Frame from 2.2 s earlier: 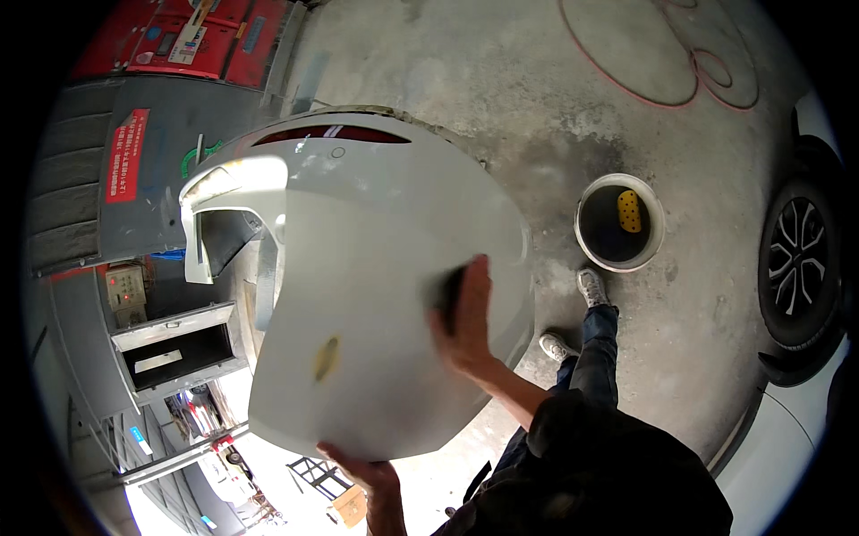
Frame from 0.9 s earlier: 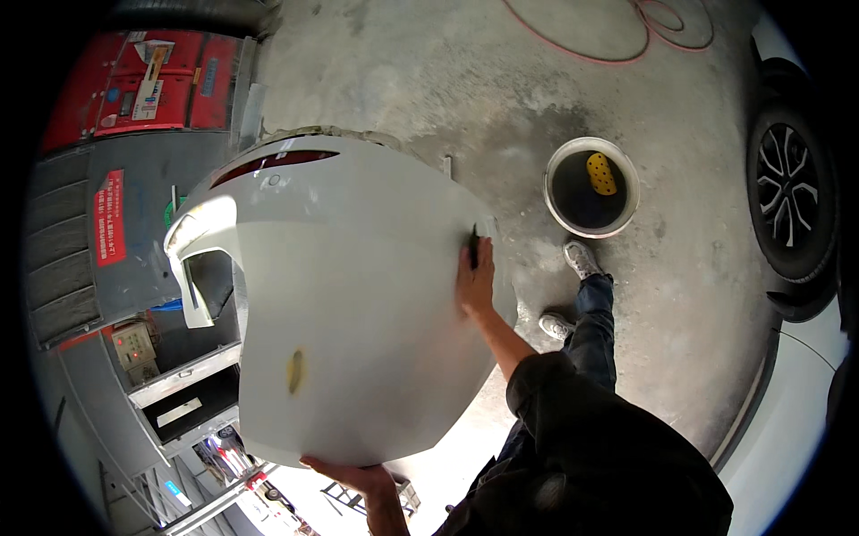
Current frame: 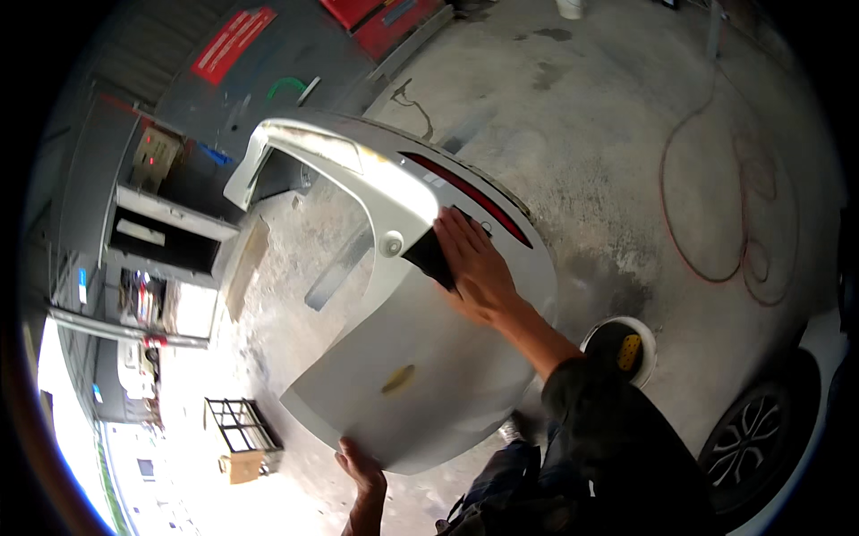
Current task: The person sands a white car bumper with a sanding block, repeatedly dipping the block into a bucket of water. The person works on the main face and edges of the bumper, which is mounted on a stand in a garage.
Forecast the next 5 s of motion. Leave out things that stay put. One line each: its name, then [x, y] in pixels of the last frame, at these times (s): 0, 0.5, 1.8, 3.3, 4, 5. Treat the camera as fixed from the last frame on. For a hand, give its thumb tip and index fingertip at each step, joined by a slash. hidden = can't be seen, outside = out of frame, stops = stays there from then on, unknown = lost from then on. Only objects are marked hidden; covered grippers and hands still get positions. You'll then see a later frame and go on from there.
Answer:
black sanding block: [442, 252] [454, 265] [349, 369] [350, 440] [374, 448] [406, 442]
left hand: [337, 439]/[349, 425] [351, 446]/[358, 441] [339, 432]/[358, 406] [383, 449]/[407, 428] [371, 451]/[401, 431] [349, 454]/[390, 425]
right hand: [439, 283]/[442, 229] [450, 287]/[449, 237] [351, 398]/[344, 343] [354, 451]/[327, 427] [373, 458]/[367, 435] [397, 443]/[417, 415]

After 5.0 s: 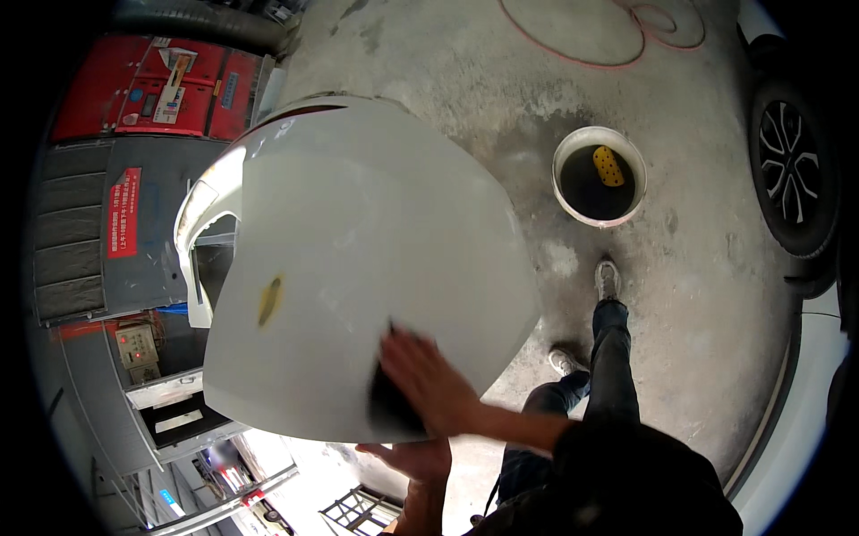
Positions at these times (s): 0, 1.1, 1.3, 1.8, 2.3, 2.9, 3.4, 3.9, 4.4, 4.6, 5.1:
black sanding block: [396, 389] [411, 293] [413, 396] [445, 400] [477, 320] [601, 236] [613, 139] [574, 68] [537, 0] outside outside
left hand: [353, 441]/[384, 384] [351, 436]/[381, 380] [348, 439]/[386, 382] [349, 435]/[385, 378] [348, 433]/[377, 380] [401, 430]/[412, 401] [550, 443]/[553, 443] [705, 374]/[709, 372] [677, 214]/[680, 226] [671, 233]/[676, 242] [622, 111]/[631, 126]
right hand: [392, 397]/[380, 344] [407, 341]/[397, 288] [415, 394]/[404, 350] [439, 405]/[440, 363] [466, 341]/[484, 299] [597, 223]/[594, 231] [604, 121]/[603, 141] [560, 48]/[566, 72] outside/[529, 6] outside outside

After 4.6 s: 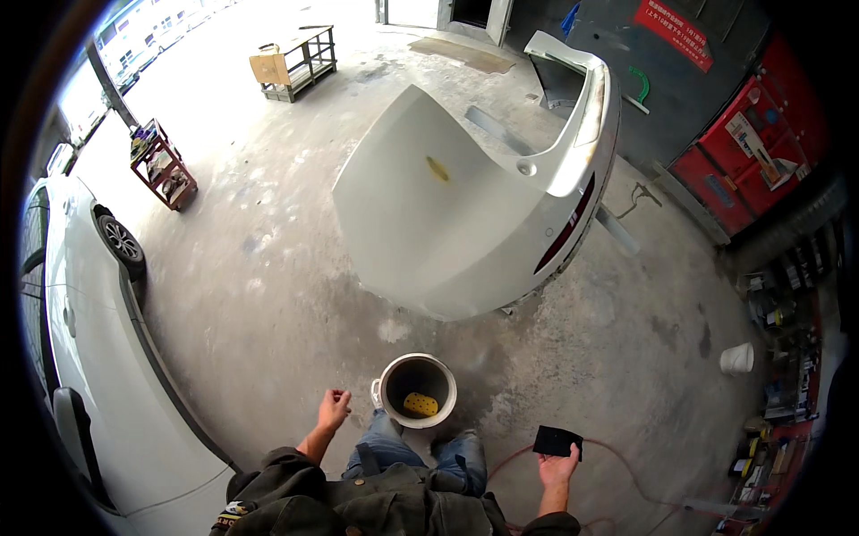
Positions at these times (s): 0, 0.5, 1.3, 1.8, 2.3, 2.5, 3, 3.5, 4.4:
black sanding block: [558, 444] [604, 459] [565, 399] [501, 379] [507, 378] [510, 378] [573, 284] [590, 208] [498, 209]
left hand: [349, 394]/[343, 395] [431, 422]/[421, 422] [416, 451]/[408, 451] [389, 458]/[378, 459] [406, 419]/[395, 415] [411, 396]/[408, 388] [514, 288]/[520, 258] [524, 227]/[513, 195] [460, 301]/[471, 295]
right hand: [576, 444]/[560, 437] [619, 455]/[605, 452] [566, 395]/[563, 392] [495, 374]/[495, 378] [504, 368]/[497, 371] [521, 368]/[513, 370] [582, 278]/[564, 270] [586, 213]/[577, 194] [507, 227]/[481, 202]

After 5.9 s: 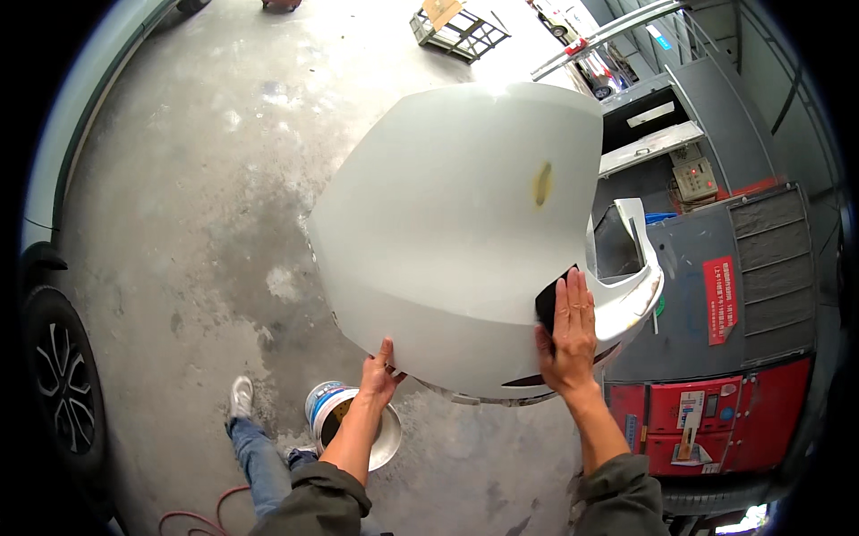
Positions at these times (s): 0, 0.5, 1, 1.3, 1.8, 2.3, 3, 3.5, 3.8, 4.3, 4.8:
black sanding block: [556, 304] [550, 319] [505, 322] [547, 280] [541, 166] [555, 161] [553, 261] [562, 295] [518, 300] [532, 308] [530, 288]
left hand: [386, 340]/[393, 343] [380, 213]/[351, 181] [530, 116]/[495, 117] [518, 108]/[480, 105] [528, 111]/[487, 112] [521, 112]/[490, 120] [523, 85]/[477, 104] [528, 82]/[487, 108] [524, 82]/[481, 108] [528, 85]/[484, 111] [529, 88]/[481, 107]
right hand: [539, 329]/[564, 280] [529, 321]/[578, 292] [504, 332]/[541, 302] [519, 287]/[570, 282] [518, 175]/[575, 182] [532, 163]/[595, 169] [530, 245]/[581, 278] [541, 283]/[585, 304] [500, 292]/[551, 297] [508, 291]/[563, 298] [506, 287]/[567, 291]

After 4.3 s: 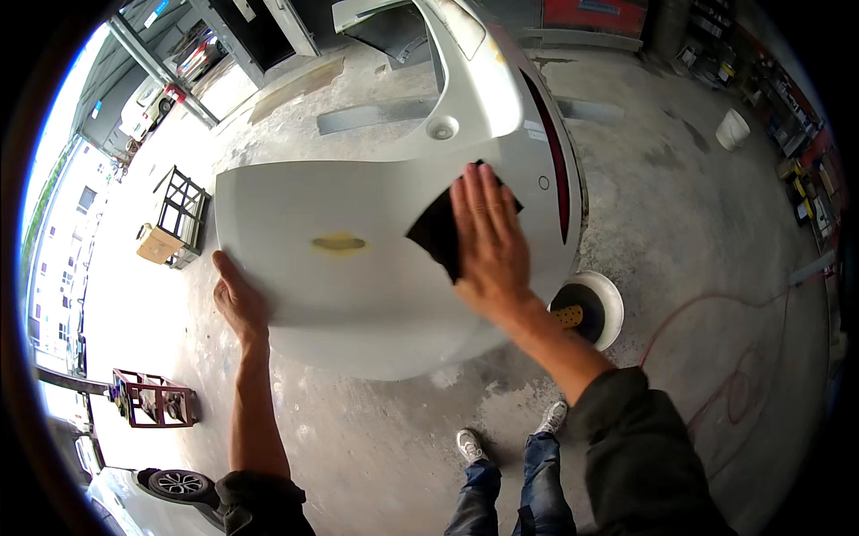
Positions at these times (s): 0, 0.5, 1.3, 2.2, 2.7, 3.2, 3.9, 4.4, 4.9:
black sanding block: [459, 224] [435, 227] [471, 287] [479, 275] [494, 288] [493, 274] [504, 273] [500, 226] [497, 197]
left hand: [211, 257]/[251, 278] [213, 255]/[249, 285] [200, 258]/[236, 266] [188, 258]/[217, 261] [185, 249]/[186, 245] [471, 138]/[441, 151] [473, 138]/[438, 161] [468, 139]/[444, 159] [462, 140]/[445, 161]
right hand: [440, 249]/[446, 188] [436, 251]/[437, 182] [454, 288]/[468, 234] [467, 272]/[501, 223] [492, 289]/[500, 247] [489, 280]/[495, 232] [491, 275]/[514, 229] [490, 233]/[511, 179] [484, 208]/[506, 162]

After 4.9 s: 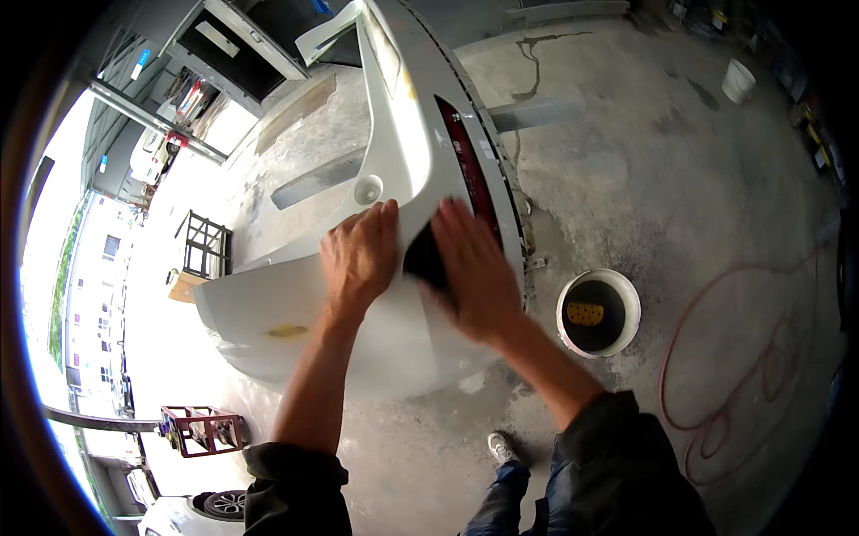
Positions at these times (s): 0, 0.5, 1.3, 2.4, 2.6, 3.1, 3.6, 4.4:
black sanding block: [435, 257] [420, 264] [408, 189] [435, 205] [426, 132] [418, 138] [406, 225] [405, 173]
left hand: [388, 205]/[385, 221] [387, 197]/[383, 224] [393, 213]/[401, 217] [391, 200]/[404, 218] [390, 197]/[407, 218] [382, 200]/[398, 222] [374, 203]/[386, 225] [368, 203]/[383, 222]
right hand: [422, 272]/[442, 215] [410, 282]/[432, 219] [398, 215]/[412, 157] [421, 220]/[446, 167] [407, 147]/[438, 109] [400, 154]/[433, 112] [386, 234]/[433, 186] [382, 187]/[424, 138]

